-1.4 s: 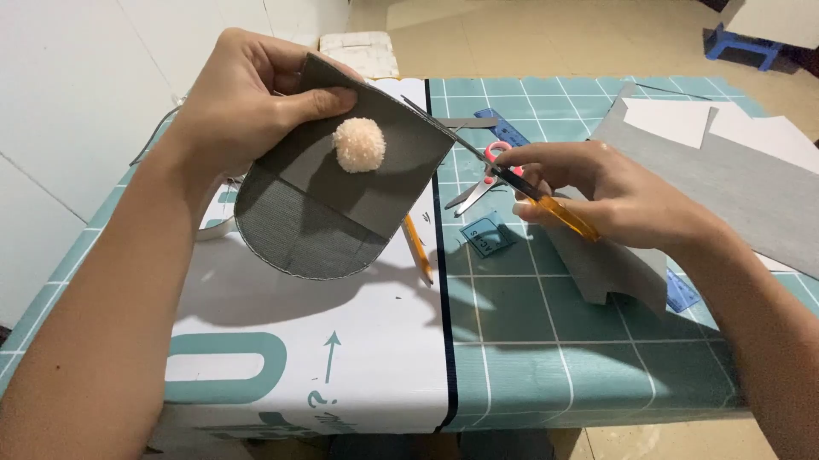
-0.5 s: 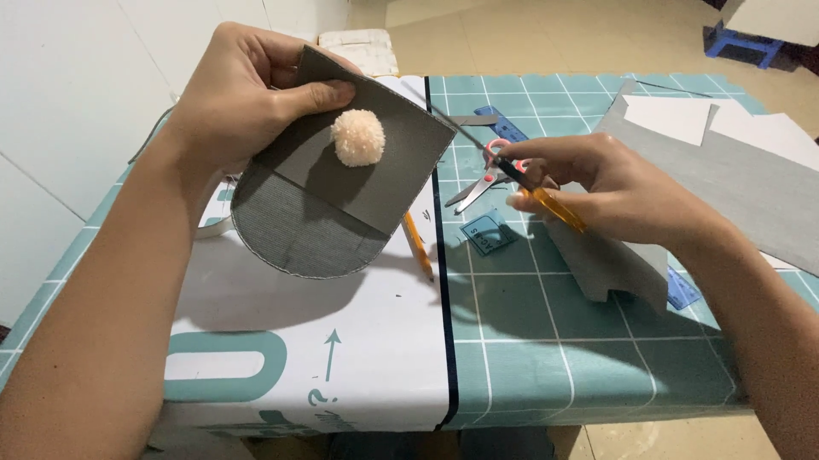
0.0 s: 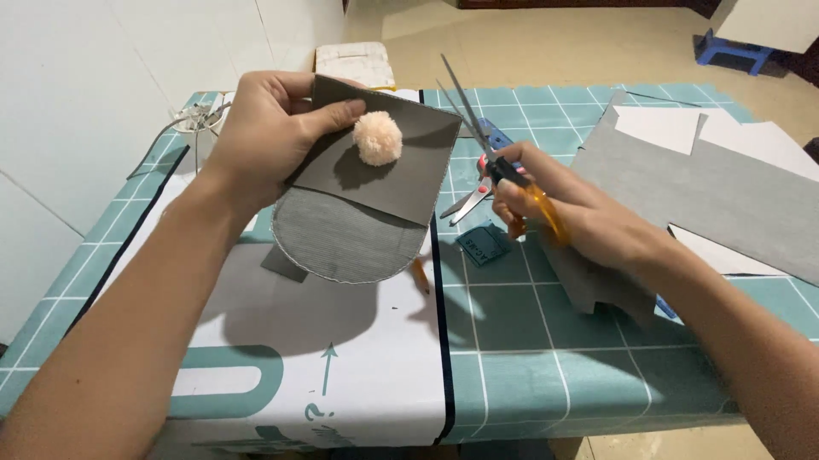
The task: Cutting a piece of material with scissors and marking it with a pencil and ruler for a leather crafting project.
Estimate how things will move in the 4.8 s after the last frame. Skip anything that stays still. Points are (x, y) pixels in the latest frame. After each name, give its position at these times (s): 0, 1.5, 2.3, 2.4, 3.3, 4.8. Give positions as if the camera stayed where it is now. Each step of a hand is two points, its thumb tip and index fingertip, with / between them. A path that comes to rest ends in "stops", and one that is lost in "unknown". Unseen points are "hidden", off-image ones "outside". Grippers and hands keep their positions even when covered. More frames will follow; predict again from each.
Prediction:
gray leather pouch with pom-pom: (365, 183) (361, 185) (351, 278) (348, 282) (340, 287) (376, 270)
orange-handled scissors: (503, 170) (492, 174) (477, 210) (475, 212) (470, 212) (462, 198)
left hand: (365, 107)/(371, 97) (363, 114)/(369, 100) (419, 192)/(404, 228) (420, 195)/(421, 229) (419, 195)/(431, 214) (436, 167)/(430, 207)
right hand: (506, 191)/(486, 189) (484, 194)/(476, 171) (481, 238)/(456, 193) (482, 242)/(452, 198) (499, 242)/(453, 186) (480, 230)/(445, 168)

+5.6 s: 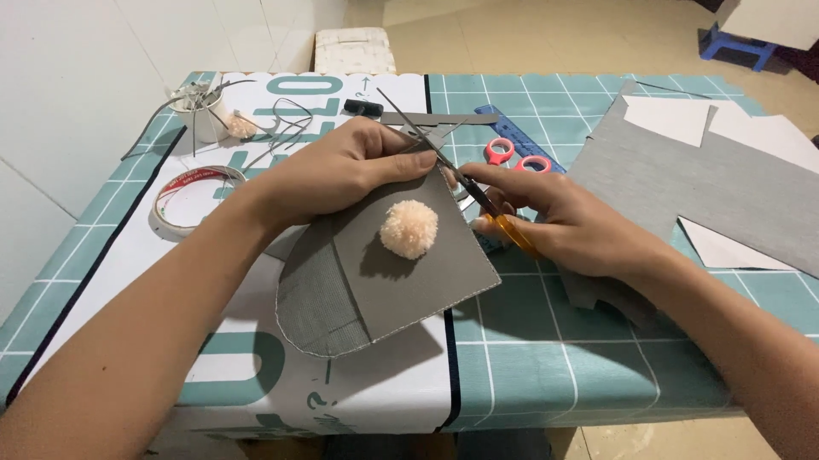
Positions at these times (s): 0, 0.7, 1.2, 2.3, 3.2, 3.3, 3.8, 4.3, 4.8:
gray leather pouch with pom-pom: (377, 258) (330, 272) (314, 269) (315, 265) (318, 259) (319, 259) (341, 254) (452, 230) (438, 294)
orange-handled scissors: (470, 187) (504, 190) (512, 187) (515, 180) (512, 174) (513, 175) (519, 163) (527, 140) (493, 187)
left hand: (445, 155)/(439, 197) (419, 198)/(409, 218) (408, 200)/(421, 198) (407, 193)/(425, 188) (405, 182)/(420, 184) (403, 182)/(419, 185) (420, 175)/(409, 197) (436, 151)/(429, 145) (463, 197)/(477, 189)
right hand: (493, 223)/(457, 160) (521, 221)/(473, 170) (556, 197)/(507, 176) (553, 198)/(508, 160) (549, 185)/(500, 154) (548, 195)/(499, 153) (527, 206)/(505, 151) (511, 179)/(499, 139) (488, 230)/(477, 174)

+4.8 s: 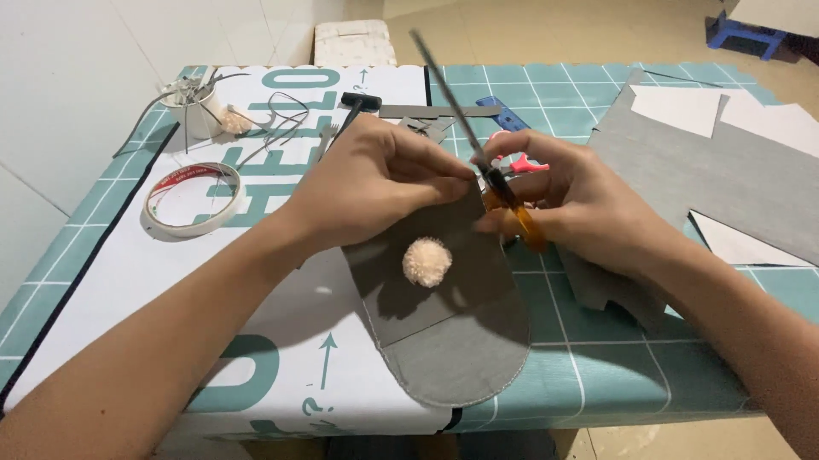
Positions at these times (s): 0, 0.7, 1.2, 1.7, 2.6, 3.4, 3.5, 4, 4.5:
gray leather pouch with pom-pom: (438, 291) (436, 244) (438, 242) (445, 238) (455, 229) (451, 228) (450, 228) (445, 234) (448, 256)
orange-handled scissors: (494, 179) (499, 169) (498, 165) (496, 162) (497, 154) (495, 153) (495, 153) (513, 156) (514, 168)
left hand: (463, 190)/(477, 182) (435, 143)/(443, 133) (436, 142)/(450, 133) (440, 145)/(449, 133) (436, 151)/(457, 135) (430, 149)/(451, 135) (431, 150)/(449, 133) (452, 149)/(456, 135) (470, 176)/(468, 168)
right hand: (489, 224)/(478, 166) (506, 207)/(492, 149) (504, 211)/(496, 149) (527, 203)/(497, 144) (531, 190)/(507, 135) (526, 190)/(502, 130) (518, 186)/(501, 132) (491, 201)/(485, 141) (490, 209)/(478, 151)

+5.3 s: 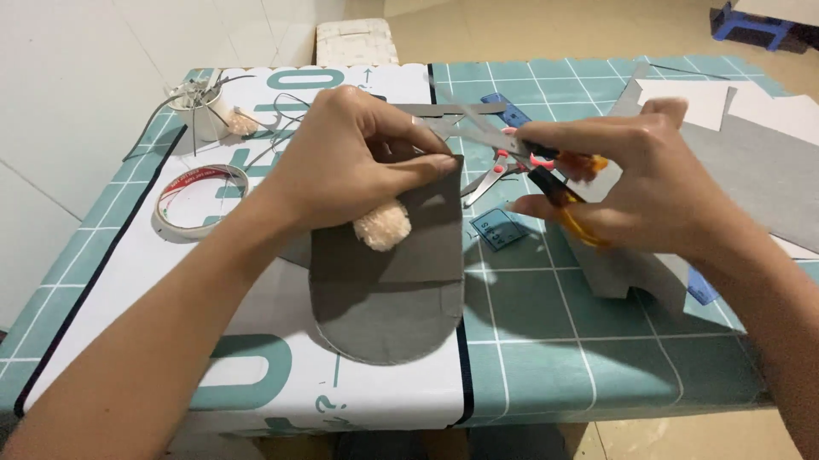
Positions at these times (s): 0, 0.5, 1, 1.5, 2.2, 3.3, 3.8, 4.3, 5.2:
gray leather pouch with pom-pom: (386, 256) (357, 240) (354, 239) (355, 243) (357, 240) (386, 258) (403, 262) (426, 274) (478, 284)
orange-handled scissors: (535, 164) (540, 163) (540, 165) (536, 167) (558, 155) (634, 165) (598, 156) (652, 187) (652, 187)
small blue-backed gray sandpaper square: (498, 229) (498, 229) (498, 229) (498, 229) (498, 229) (498, 229) (498, 229) (515, 229) (484, 178)
left hand: (453, 163)/(450, 164) (428, 161)/(427, 153) (424, 162)/(421, 151) (424, 167)/(426, 155) (421, 165)/(422, 151) (434, 182)/(436, 169) (441, 183)/(453, 157) (463, 190)/(457, 180) (479, 180)/(474, 178)
right hand: (521, 215)/(514, 142) (565, 171)/(543, 153) (561, 175)/(543, 154) (566, 158)/(540, 159) (541, 190)/(550, 143) (614, 191)/(642, 161) (640, 168)/(634, 190) (504, 246)/(474, 215) (504, 193)/(482, 165)

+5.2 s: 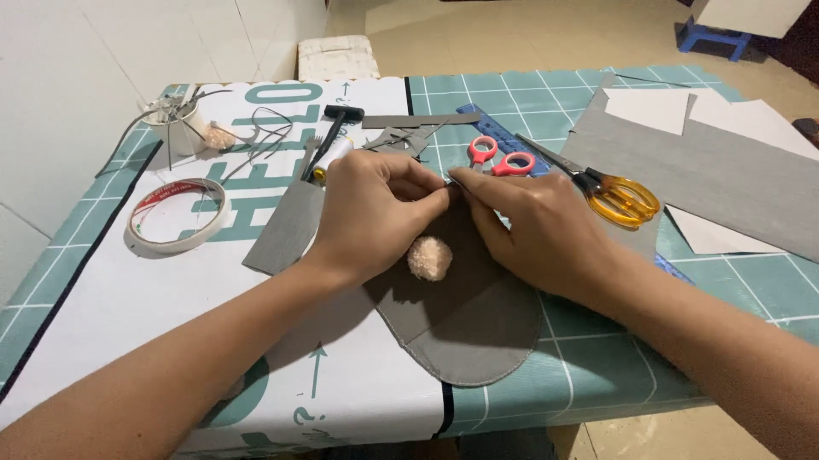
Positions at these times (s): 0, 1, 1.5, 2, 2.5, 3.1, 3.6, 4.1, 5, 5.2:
gray leather pouch with pom-pom: (453, 289) (451, 281) (442, 280) (441, 277) (436, 272) (426, 254) (404, 229) (371, 150) (504, 258) (509, 252)
small blue-backed gray sandpaper square: (454, 185) (458, 176) (473, 167) (477, 164) (466, 171) (463, 181) (464, 187) (476, 180) (508, 151) (523, 141)
left hand: (450, 187)/(446, 186) (451, 180)/(443, 184) (458, 182)/(444, 183) (462, 179)/(451, 178) (447, 182)/(446, 182) (435, 153)/(424, 156) (409, 122)/(401, 126) (335, 50)/(326, 62) (449, 168)/(471, 178) (399, 204)/(488, 192)
right hand: (475, 199)/(453, 173) (489, 188)/(463, 165) (514, 180)/(474, 154) (496, 166)/(476, 145) (479, 175)/(464, 156) (478, 196)/(457, 185) (480, 200)/(458, 190) (485, 197)/(469, 185) (519, 152)/(500, 169) (534, 141)/(518, 163)

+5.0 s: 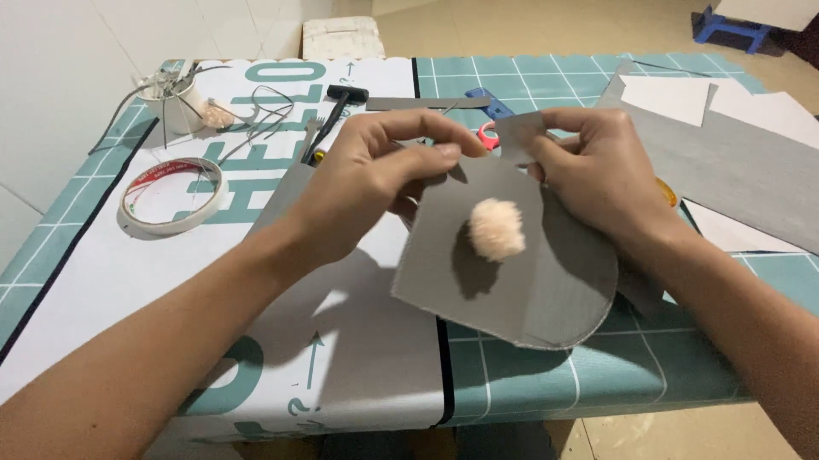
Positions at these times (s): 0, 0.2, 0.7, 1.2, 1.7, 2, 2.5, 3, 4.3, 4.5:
gray leather pouch with pom-pom: (512, 249) (516, 243) (573, 220) (592, 237) (446, 304) (441, 283) (446, 286) (424, 238) (404, 236) (410, 242)
small blue-backed gray sandpaper square: (520, 135) (536, 126) (571, 102) (548, 110) (509, 133) (474, 161) (462, 169) (473, 151) (487, 155) (490, 157)
left hand: (458, 151)/(481, 163) (403, 189)/(499, 177) (439, 219)/(506, 228) (524, 250)/(546, 235) (466, 218)/(437, 246) (463, 184)/(389, 205) (461, 182)/(441, 222) (426, 124)/(435, 142) (403, 148)/(426, 125) (407, 148)/(432, 148)
right hand: (531, 138)/(511, 155) (547, 126)/(529, 149) (569, 97)/(594, 136) (549, 119)/(541, 118) (518, 123)/(505, 129) (493, 163)/(462, 157) (487, 167)/(458, 160) (490, 166)/(468, 148) (497, 156)/(480, 132) (496, 155)/(479, 142)

